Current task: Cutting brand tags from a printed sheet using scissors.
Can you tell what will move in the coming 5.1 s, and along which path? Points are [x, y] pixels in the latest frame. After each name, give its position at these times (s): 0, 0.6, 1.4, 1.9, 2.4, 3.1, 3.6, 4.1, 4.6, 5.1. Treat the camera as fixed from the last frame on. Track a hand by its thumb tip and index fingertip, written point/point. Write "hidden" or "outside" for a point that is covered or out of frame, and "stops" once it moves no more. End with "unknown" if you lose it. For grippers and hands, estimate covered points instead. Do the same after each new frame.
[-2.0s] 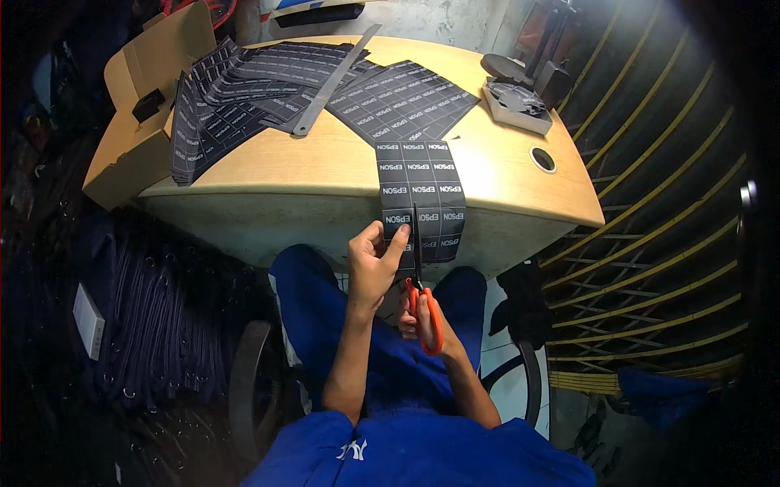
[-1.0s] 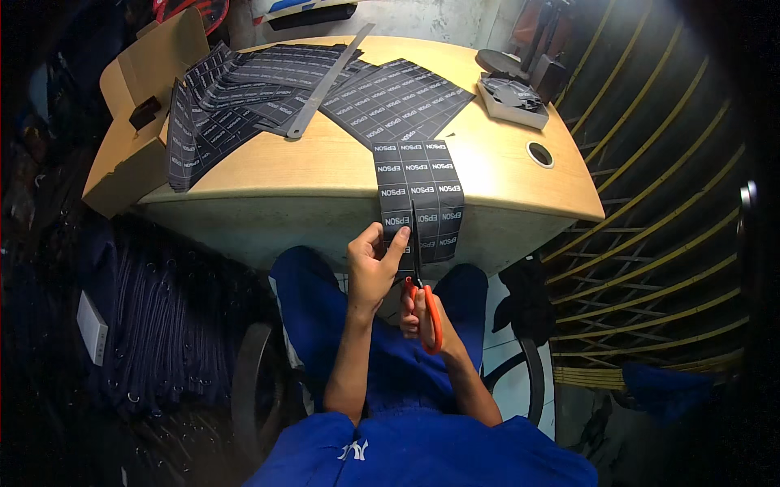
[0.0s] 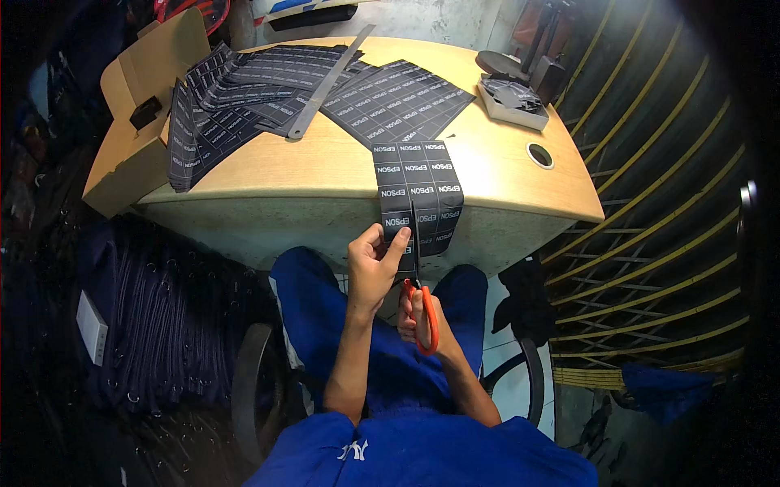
black EPSON tag sheet: [419, 200] [417, 201] [418, 210] [423, 211] [424, 212] [423, 211] [423, 209] [421, 211] [422, 217] [429, 223]
left hand: [407, 228]/[405, 242] [406, 228]/[402, 242] [401, 224]/[387, 251] [406, 228]/[388, 255] [408, 229]/[390, 256] [406, 228]/[388, 257] [409, 227]/[397, 253] [405, 211]/[398, 233] [406, 221]/[400, 241] [414, 228]/[405, 249]

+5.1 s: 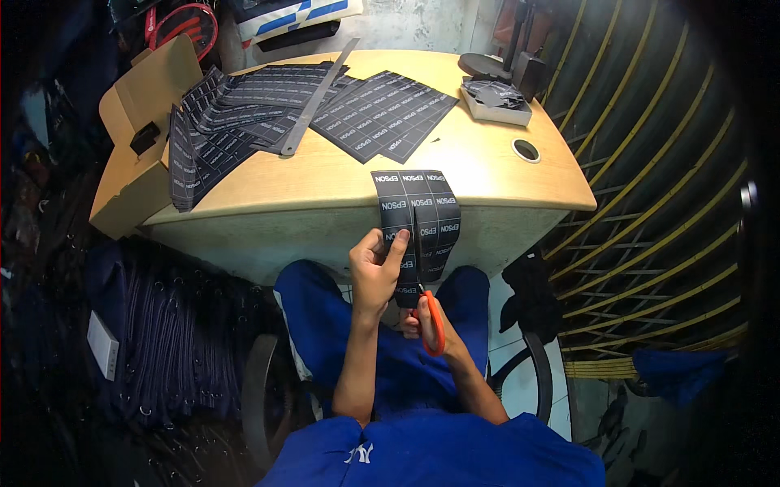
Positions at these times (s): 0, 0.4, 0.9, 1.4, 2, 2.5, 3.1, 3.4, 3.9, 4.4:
left hand: [405, 231]/[398, 252] [404, 233]/[397, 255] [404, 233]/[398, 254] [400, 223]/[400, 237] [408, 233]/[408, 243] stops

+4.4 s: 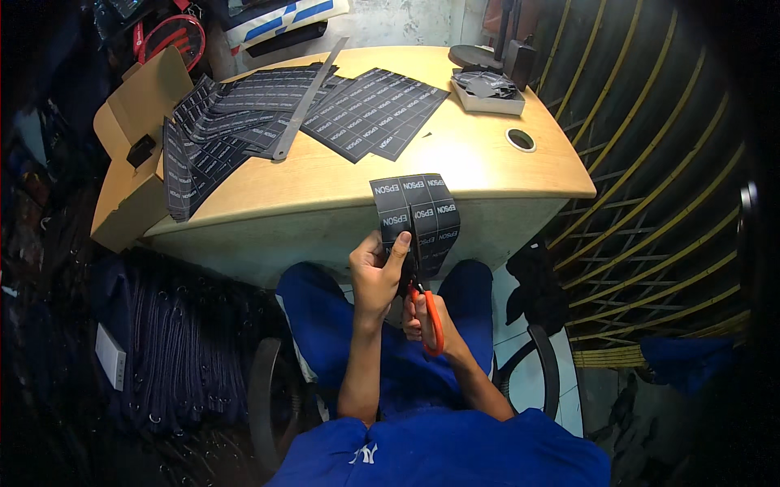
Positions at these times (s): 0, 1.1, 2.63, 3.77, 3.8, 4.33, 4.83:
black EPSON tag sheet: [419, 224] [426, 231] [421, 230] [426, 240] stops
right hand: [416, 292]/[412, 315] [427, 299]/[415, 310] [425, 296]/[411, 314] [428, 308]/[411, 316] [428, 308]/[411, 315] [431, 302]/[414, 317] [425, 302]/[413, 316]

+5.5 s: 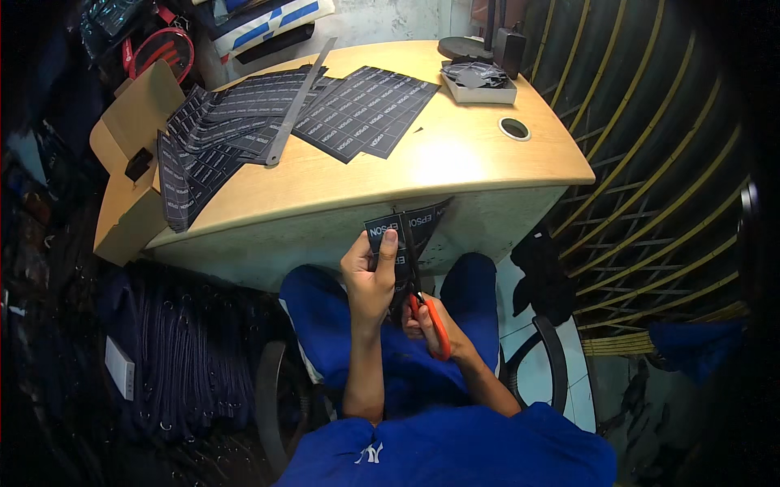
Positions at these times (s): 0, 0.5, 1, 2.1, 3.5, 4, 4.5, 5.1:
orange-handled scissors: [418, 291] [423, 288] [427, 287] [423, 289] [423, 290] [427, 288] [434, 285] [434, 286]
black EPSON tag sheet: [411, 239] [426, 242] hidden [417, 242] [411, 240] [422, 246] [442, 251] [440, 249]
right hand: [422, 306]/[410, 319] [427, 304]/[412, 313] [431, 300]/[416, 313] [427, 300]/[418, 316] [423, 301]/[418, 319] [431, 302]/[416, 313] [433, 296]/[424, 317] [438, 295]/[424, 317]

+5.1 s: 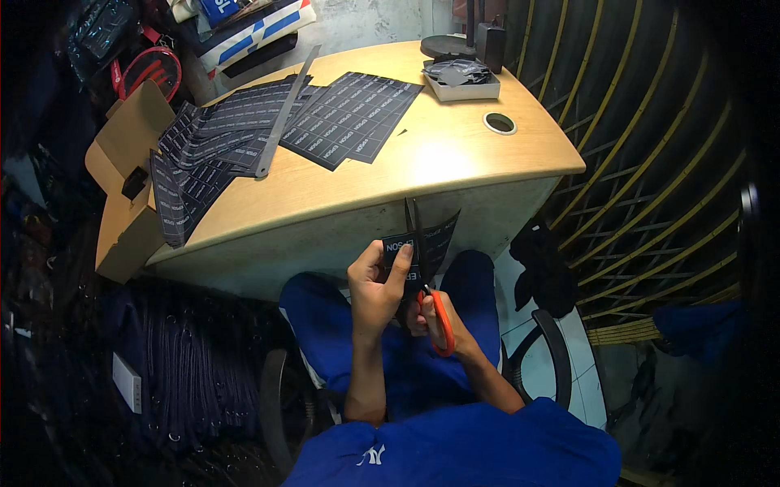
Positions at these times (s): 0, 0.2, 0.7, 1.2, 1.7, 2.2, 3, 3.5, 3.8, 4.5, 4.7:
orange-handled scissors: [425, 286] [424, 287] [422, 290] [420, 291] [423, 293] [424, 294] [441, 298] [443, 228] [441, 234] [430, 234] [429, 234]
black EPSON tag sheet: [429, 250] [427, 246] [421, 244] [429, 250] [439, 256] [444, 261] [389, 147] [373, 138] stops
narrow black EPSON tag strip: hidden [396, 261] [396, 267] [393, 269] [393, 259] [396, 260] [361, 151] [330, 193] [357, 281] [341, 310] [337, 310]
left hand: [409, 245]/[403, 262] [405, 247]/[402, 257] [411, 251]/[404, 245] [407, 248]/[402, 254] [424, 250]/[408, 254] [428, 250]/[413, 256] [337, 94]/[326, 97] [373, 189]/[361, 191] [384, 304]/[369, 288] [351, 349]/[326, 275] [350, 356]/[344, 292]
right hand: [429, 295]/[418, 318] [429, 296]/[418, 317] [423, 301]/[415, 317] [419, 303]/[416, 319] [416, 305]/[413, 318] [413, 304]/[408, 319] [440, 313]/[434, 326] [411, 268]/[416, 256] [380, 285]/[390, 263] [374, 280]/[385, 268] [377, 275]/[384, 268]

